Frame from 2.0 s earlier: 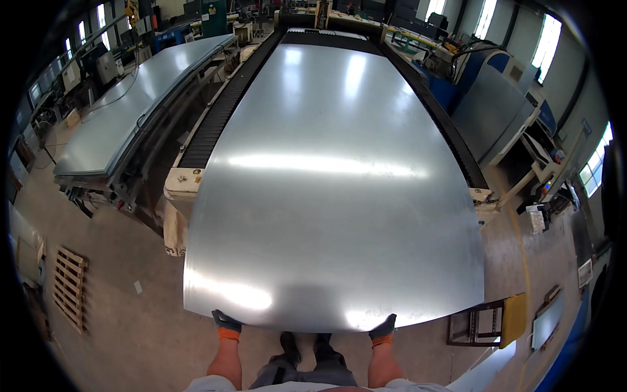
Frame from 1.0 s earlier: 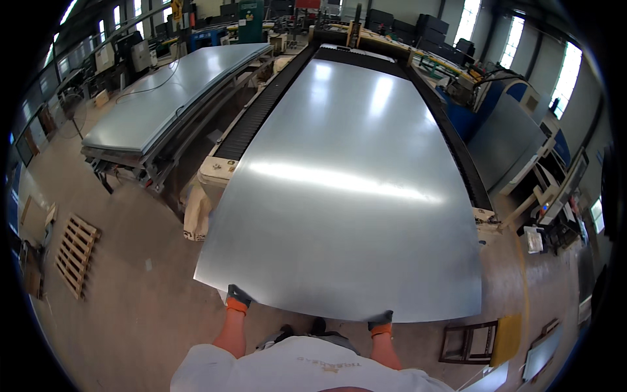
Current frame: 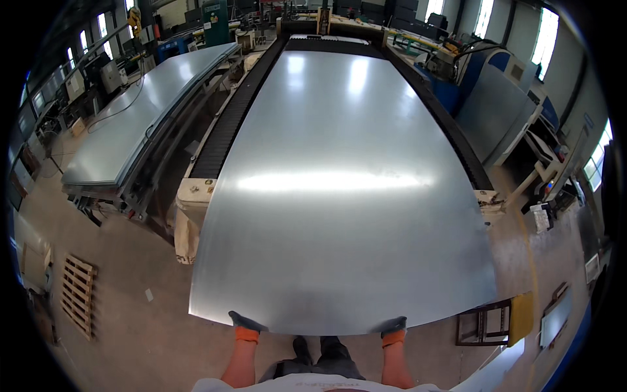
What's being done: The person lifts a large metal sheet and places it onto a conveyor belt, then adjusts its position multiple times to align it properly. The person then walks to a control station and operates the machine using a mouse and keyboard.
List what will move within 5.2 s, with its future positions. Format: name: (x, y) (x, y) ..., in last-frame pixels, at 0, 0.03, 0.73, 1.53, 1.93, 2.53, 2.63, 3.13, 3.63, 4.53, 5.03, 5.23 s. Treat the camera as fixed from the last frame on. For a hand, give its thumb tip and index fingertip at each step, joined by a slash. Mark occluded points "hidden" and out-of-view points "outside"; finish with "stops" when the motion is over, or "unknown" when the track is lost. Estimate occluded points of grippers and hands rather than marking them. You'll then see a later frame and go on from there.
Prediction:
large galvanized metal sheet: (336, 155) (334, 154) (343, 145) (341, 148) (343, 144) (344, 139) (345, 137) (345, 139) (341, 139) (329, 159) (317, 162) (312, 165)
left hand: (230, 309)/(247, 301) (231, 307)/(248, 300) (225, 300)/(241, 297) (234, 296)/(249, 289) (232, 294)/(248, 286) (229, 290)/(245, 286) (231, 286)/(246, 281) (230, 287)/(247, 280) (232, 295)/(250, 290) (231, 328)/(242, 330) (227, 376)/(232, 382) (215, 366)/(220, 373)
right hand: (403, 318)/(395, 310) (405, 318)/(397, 310) (412, 307)/(398, 296) (404, 305)/(394, 300) (407, 303)/(395, 294) unknown

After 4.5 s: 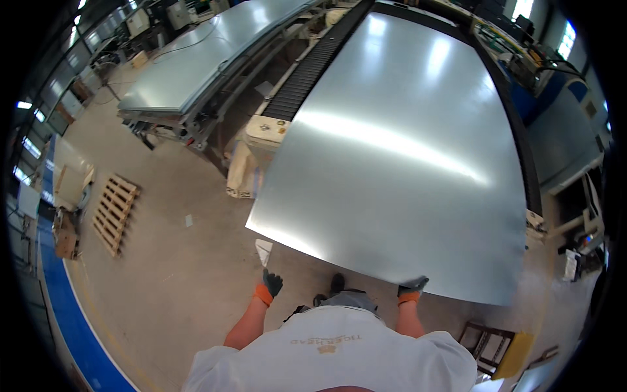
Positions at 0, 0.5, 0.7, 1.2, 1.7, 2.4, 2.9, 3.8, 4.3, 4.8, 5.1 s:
large galvanized metal sheet: (404, 127) (392, 127) (385, 129) (445, 130) stops
left hand: (266, 269)/(276, 273) (245, 314)/(248, 321) (237, 303)/(239, 311) (173, 263)/(174, 268) (151, 191)/(152, 190) (181, 96)/(183, 94) (225, 57)/(226, 53) (258, 27)/(257, 26) (290, 12)/(289, 10) (295, 6)/(293, 4) (295, 7)/(295, 5)
right hand: (428, 278)/(419, 268) (413, 279)/(403, 271) (401, 278)/(388, 277) (323, 237)/(343, 243) (268, 148)/(283, 144) (295, 135)/(299, 142) (314, 73)/(324, 75) (349, 53)/(357, 53) (359, 43)/(363, 46) (361, 19)/(366, 19) (365, 16)/(371, 16)

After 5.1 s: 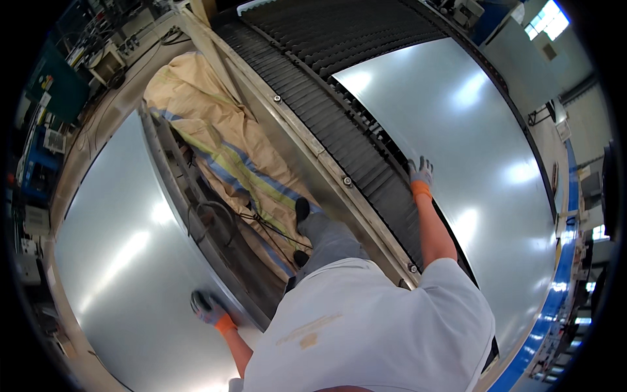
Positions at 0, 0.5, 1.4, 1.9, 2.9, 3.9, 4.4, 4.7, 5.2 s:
large galvanized metal sheet: (485, 176) (485, 176) (485, 176) (485, 176) (449, 146) (448, 148) (443, 130) (441, 114) (439, 108)
left hand: (208, 296)/(197, 292) (187, 213)/(181, 209) (325, 73)/(333, 82) (327, 70)/(333, 80) (339, 77)/(330, 81) (338, 67)/(331, 70) (341, 78)/(335, 81) (338, 78)/(336, 83) (343, 78)/(342, 85)
right hand: (410, 162)/(424, 156) (372, 83)/(385, 78) (369, 90)/(380, 86) (372, 86)/(385, 85) (372, 83)/(385, 86) (376, 76)/(387, 83) (373, 82)/(384, 86) (373, 104)/(372, 111) (384, 125)/(377, 125)

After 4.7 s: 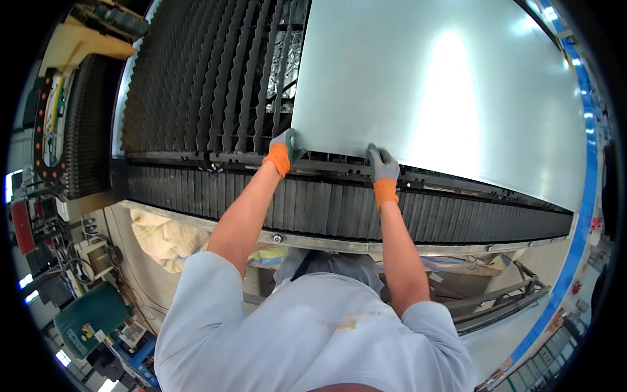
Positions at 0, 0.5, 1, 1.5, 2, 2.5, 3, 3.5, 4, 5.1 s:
large galvanized metal sheet: (456, 88) (452, 85) (494, 80) (479, 86) (339, 67) (257, 115) (416, 81) stops
left hand: (292, 129)/(294, 133) (298, 124)/(304, 130) (311, 120)/(301, 122) (308, 143)/(303, 144) (192, 142)/(201, 141) (154, 161)/(156, 159) (174, 235)/(177, 233) (235, 211)/(236, 204) (322, 197)/(323, 183) (416, 201)/(401, 185)
right hand: (370, 146)/(371, 147) (396, 149)/(387, 154) (393, 140)/(385, 134) (400, 159)/(396, 158) (270, 156)/(272, 152) (196, 177)/(197, 177) (263, 230)/(264, 223) (336, 235)/(338, 230) (384, 288)/(386, 287) (465, 344)/(462, 345)

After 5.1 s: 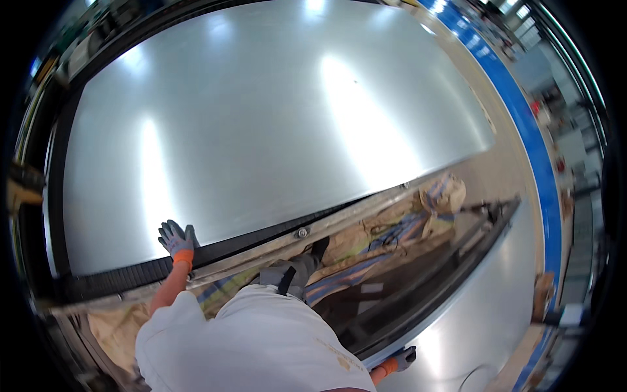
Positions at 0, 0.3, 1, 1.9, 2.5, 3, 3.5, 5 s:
large galvanized metal sheet: (265, 122) (265, 122) (296, 107) (270, 98) (267, 102) (336, 101) (340, 86) (340, 86)
left hand: (189, 228)/(168, 221) (190, 223)/(171, 225) (246, 222)/(259, 220) (253, 225)/(261, 228) (244, 227)/(254, 231) (348, 183)/(336, 180) (406, 172)/(398, 159) (463, 126)/(459, 124)
right hand: (411, 346)/(411, 348) (439, 259)/(436, 256) (461, 157)/(460, 156) (423, 142)/(424, 144) (414, 140)/(416, 144) (470, 151)/(469, 156) (479, 194)/(479, 195) (527, 206)/(529, 208)

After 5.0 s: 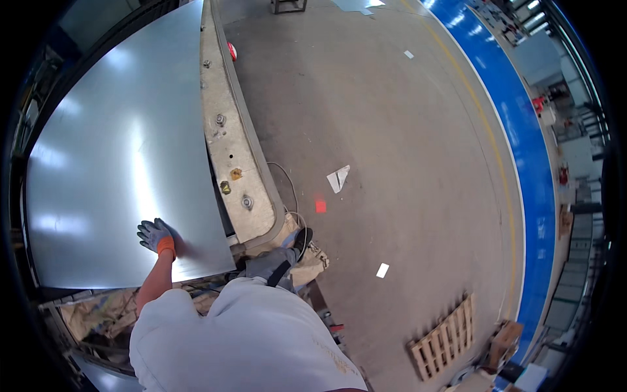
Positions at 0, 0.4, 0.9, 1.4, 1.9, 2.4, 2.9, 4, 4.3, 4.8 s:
large galvanized metal sheet: (103, 162) (103, 162) (112, 156) (94, 156) (74, 157) (68, 157) (69, 171) (77, 141) (94, 110) (110, 74)
left hand: (156, 221)/(142, 222) (160, 217)/(146, 220) (216, 262)/(222, 277) (210, 259)/(220, 269) (211, 276)/(224, 282) (202, 283)/(220, 299) (208, 278)/(220, 288) (207, 258)/(228, 273) (205, 230)/(228, 243) (202, 140)/(219, 151)
right hand: (364, 354)/(374, 355) (400, 278)/(399, 277) (404, 149)/(405, 154) (270, 53)/(269, 61) (202, 58)/(196, 74) (192, 57)/(191, 67) (199, 65)/(198, 72) (197, 58)/(198, 62) (198, 39)/(196, 45) (185, 20)/(187, 24)

